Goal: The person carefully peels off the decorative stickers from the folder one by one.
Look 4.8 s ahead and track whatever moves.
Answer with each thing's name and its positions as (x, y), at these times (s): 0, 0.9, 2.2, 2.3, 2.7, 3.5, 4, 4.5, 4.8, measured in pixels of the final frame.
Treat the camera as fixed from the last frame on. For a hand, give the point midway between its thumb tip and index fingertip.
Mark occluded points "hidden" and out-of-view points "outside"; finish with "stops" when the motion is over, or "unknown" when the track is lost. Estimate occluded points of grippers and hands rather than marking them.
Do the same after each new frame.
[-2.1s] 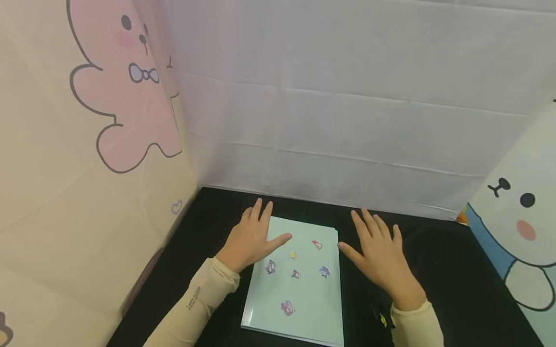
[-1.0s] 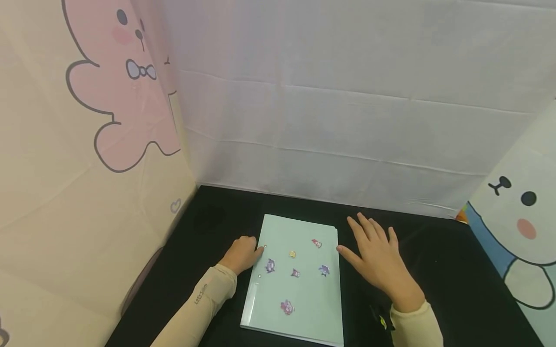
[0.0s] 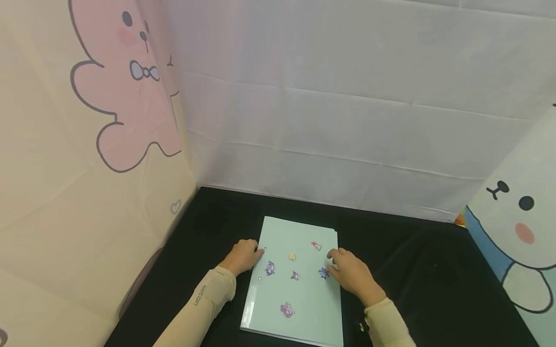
blue-purple cartoon sticker: (324, 273) (321, 273) (367, 272) stops
right hand: (326, 264) (323, 272) (379, 274) (381, 275) (381, 274) (329, 253) (299, 252) (291, 257) (291, 256)

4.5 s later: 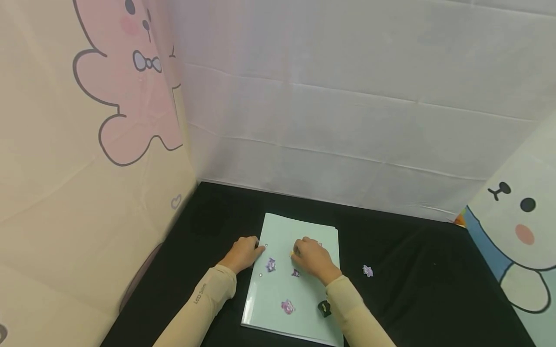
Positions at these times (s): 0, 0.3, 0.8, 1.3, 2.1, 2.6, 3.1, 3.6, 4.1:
yellow cartoon sticker: (294, 254) (293, 254) (304, 254) (341, 255) (356, 259) stops
right hand: (293, 254) (293, 254) (305, 253) (343, 256) (377, 264) (372, 259) (351, 247) (328, 237) (312, 241)

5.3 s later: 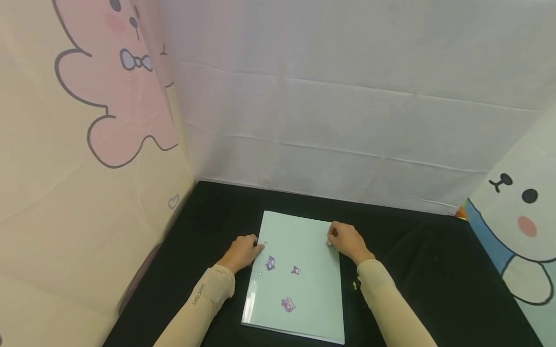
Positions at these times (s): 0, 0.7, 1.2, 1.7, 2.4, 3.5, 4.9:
pink and white cartoon sticker: (329, 242) (358, 248) stops
purple pointy-eared cartoon sticker: (270, 263) (270, 263) (270, 263) (270, 263) (270, 263) (269, 264) (309, 264)
right hand: (329, 235) (371, 245) (372, 247) (351, 244) (298, 245) (270, 258) (310, 257)

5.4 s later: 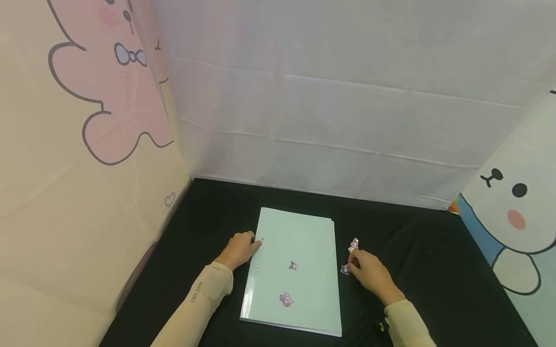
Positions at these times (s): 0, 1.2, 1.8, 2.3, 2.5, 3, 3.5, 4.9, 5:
rounded pink-purple cartoon sticker: (286, 300) (286, 300) (286, 300) (286, 300) (285, 300) (285, 300) (284, 300) (352, 293) (353, 294)
right hand: (349, 265) (337, 265) (298, 276) (286, 288) (284, 292) (284, 296) (284, 298) (353, 292) (359, 292)

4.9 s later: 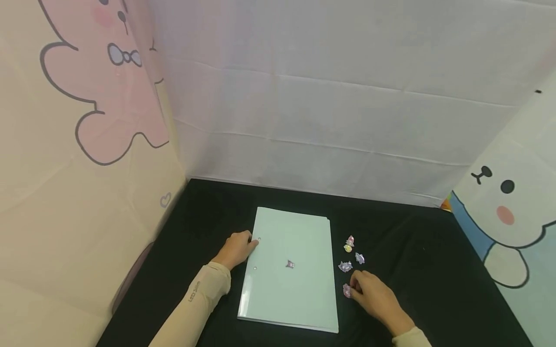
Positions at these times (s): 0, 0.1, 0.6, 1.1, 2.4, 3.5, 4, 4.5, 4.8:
small purple and white cartoon sticker: (290, 264) (290, 264) (290, 264) (290, 264) (290, 265) (289, 266) (307, 264) (353, 270) (368, 277)
right hand: (349, 289) (354, 289) (357, 285) (336, 271) (288, 263) (287, 264) (307, 261) (353, 271) (369, 276)

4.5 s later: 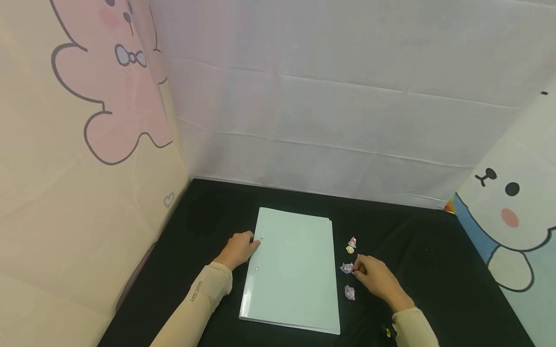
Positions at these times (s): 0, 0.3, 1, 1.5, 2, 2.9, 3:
small purple and white cartoon sticker: (354, 271) (370, 278) stops
right hand: (355, 272) (370, 278) (371, 272) (348, 263) (325, 255) (320, 265) (320, 266)

